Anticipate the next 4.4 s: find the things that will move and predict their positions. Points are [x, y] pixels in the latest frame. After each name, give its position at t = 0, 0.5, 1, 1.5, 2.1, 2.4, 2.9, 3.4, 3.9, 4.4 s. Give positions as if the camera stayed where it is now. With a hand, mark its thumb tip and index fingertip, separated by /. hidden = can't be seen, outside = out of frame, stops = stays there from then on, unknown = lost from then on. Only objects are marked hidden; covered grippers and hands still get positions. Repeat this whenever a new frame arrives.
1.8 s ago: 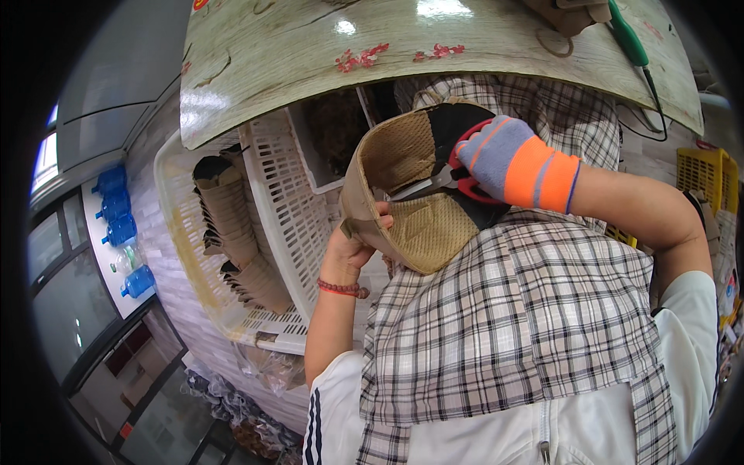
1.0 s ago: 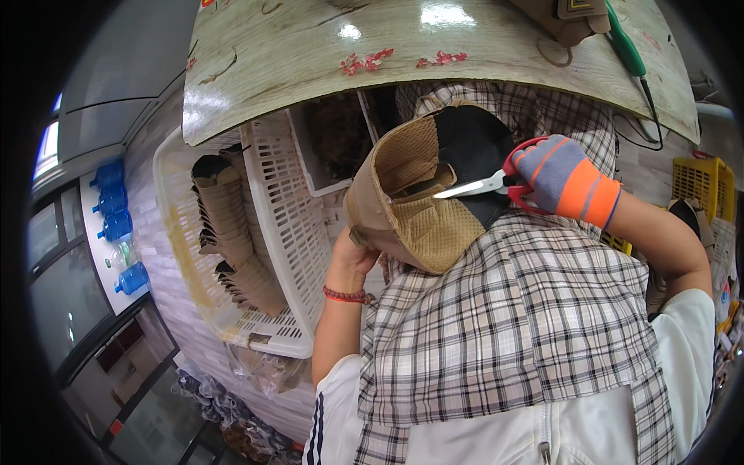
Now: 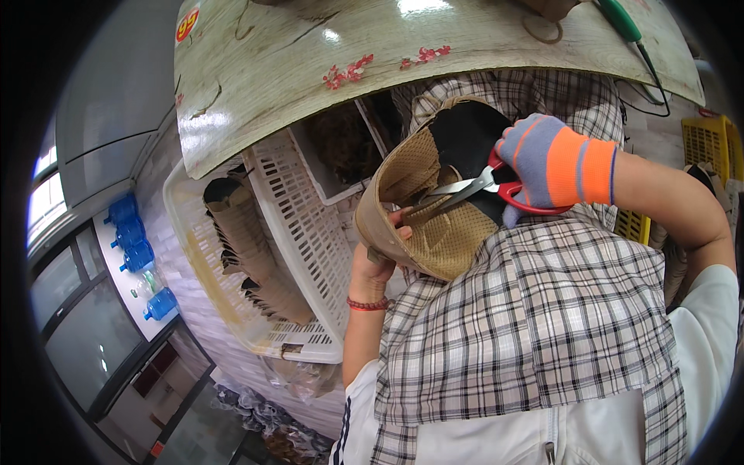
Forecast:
red-handled scissors: [486, 180] [459, 195] [469, 184] [450, 174] [445, 174] [441, 174] [474, 184] [489, 150] [484, 154] [532, 149]
tan shoe upper with black lining: [430, 192] [426, 191] [423, 189] [419, 188] [419, 191] [419, 190] [422, 188] [429, 185] [428, 188] [160, 220]
left hand: [407, 234]/[403, 212] [405, 233]/[405, 212] [392, 225]/[395, 212] [353, 185]/[355, 169] [355, 182]/[356, 168] [356, 183]/[357, 167] [357, 179]/[362, 161] [391, 173]/[387, 157] [385, 181]/[382, 163] [130, 253]/[129, 212]
right hand: [506, 215]/[515, 162] [481, 228]/[500, 185] [492, 203]/[510, 175] [455, 184]/[507, 191] [435, 183]/[505, 191] [429, 192]/[500, 191] [475, 201]/[522, 200] [492, 139]/[529, 179] [497, 168]/[520, 167] [552, 164]/[538, 168]

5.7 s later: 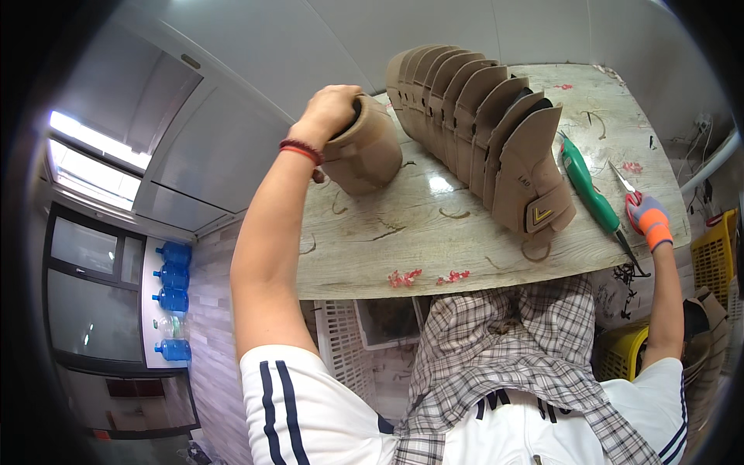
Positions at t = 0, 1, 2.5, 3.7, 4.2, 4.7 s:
tan shoe upper with black lining: [358, 134] [339, 115] hidden hidden hidden hidden
stack of nested tan shoe uppers: [364, 153] [351, 145] [332, 241] [306, 251] [305, 237] [324, 229]
stack of tan shoe uppers with chevron badge: [488, 134] [488, 134] [457, 146] [449, 165] [444, 168] [449, 165]
left hand: [344, 102]/[356, 96] [372, 116]/[338, 134] [276, 317]/[270, 312] [368, 230]/[369, 221] [333, 256]/[335, 258] [318, 281]/[323, 272]
right hand: [629, 198]/[640, 199] [561, 113]/[553, 117] [499, 110]/[486, 109] [520, 188]/[516, 166] [500, 165]/[502, 154] [501, 168]/[501, 156]

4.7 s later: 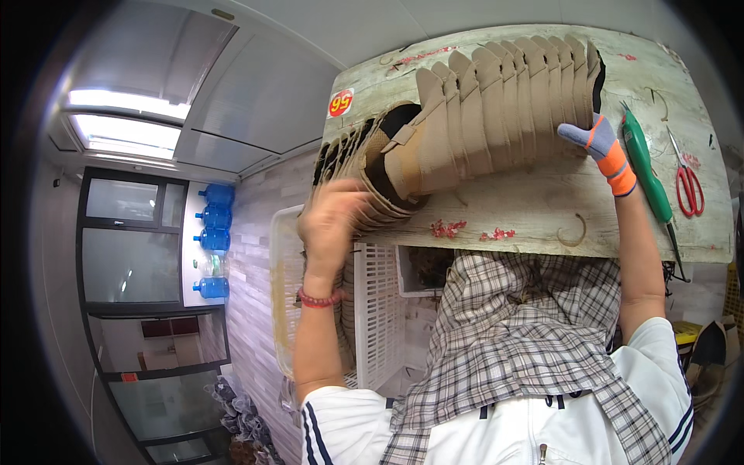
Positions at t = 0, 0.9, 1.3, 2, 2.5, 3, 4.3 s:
stack of nested tan shoe uppers: [366, 165] [348, 187] [342, 175] [368, 200] [383, 210] [376, 206] [368, 211]
stack of tan shoe uppers with chevron badge: [506, 110] [486, 123] [459, 107] [466, 119] [481, 124] [480, 126] [453, 151]
left hand: [355, 218]/[362, 209] [312, 234]/[317, 214] [310, 215]/[326, 191] [319, 271]/[336, 230] [356, 301]/[357, 257] [344, 276]/[355, 239] [350, 251]/[353, 226]
right hand: [561, 126]/[561, 112] [561, 109]/[557, 99] [545, 100]/[530, 65] [546, 78]/[528, 62] [576, 109]/[568, 102] [448, 124]/[471, 93] [559, 85]/[558, 67]

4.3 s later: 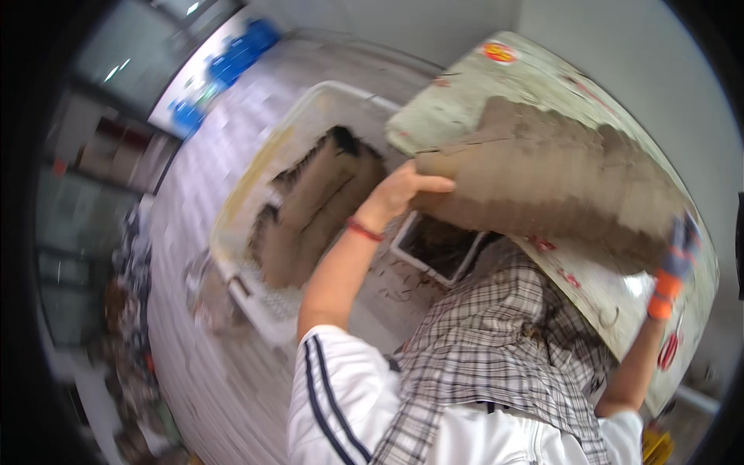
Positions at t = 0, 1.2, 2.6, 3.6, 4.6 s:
stack of nested tan shoe uppers: [506, 169] [227, 244] hidden hidden hidden
stack of tan shoe uppers with chevron badge: [622, 203] [301, 116] hidden hidden hidden
left hand: [449, 186]/[460, 163] [216, 312]/[209, 285] [510, 131]/[523, 124] [580, 285]/[594, 291] [627, 414]/[632, 412]
right hand: [672, 224]/[679, 214] [340, 85]/[339, 74] [583, 391]/[602, 385] [532, 422]/[533, 433] [516, 398]/[518, 401]

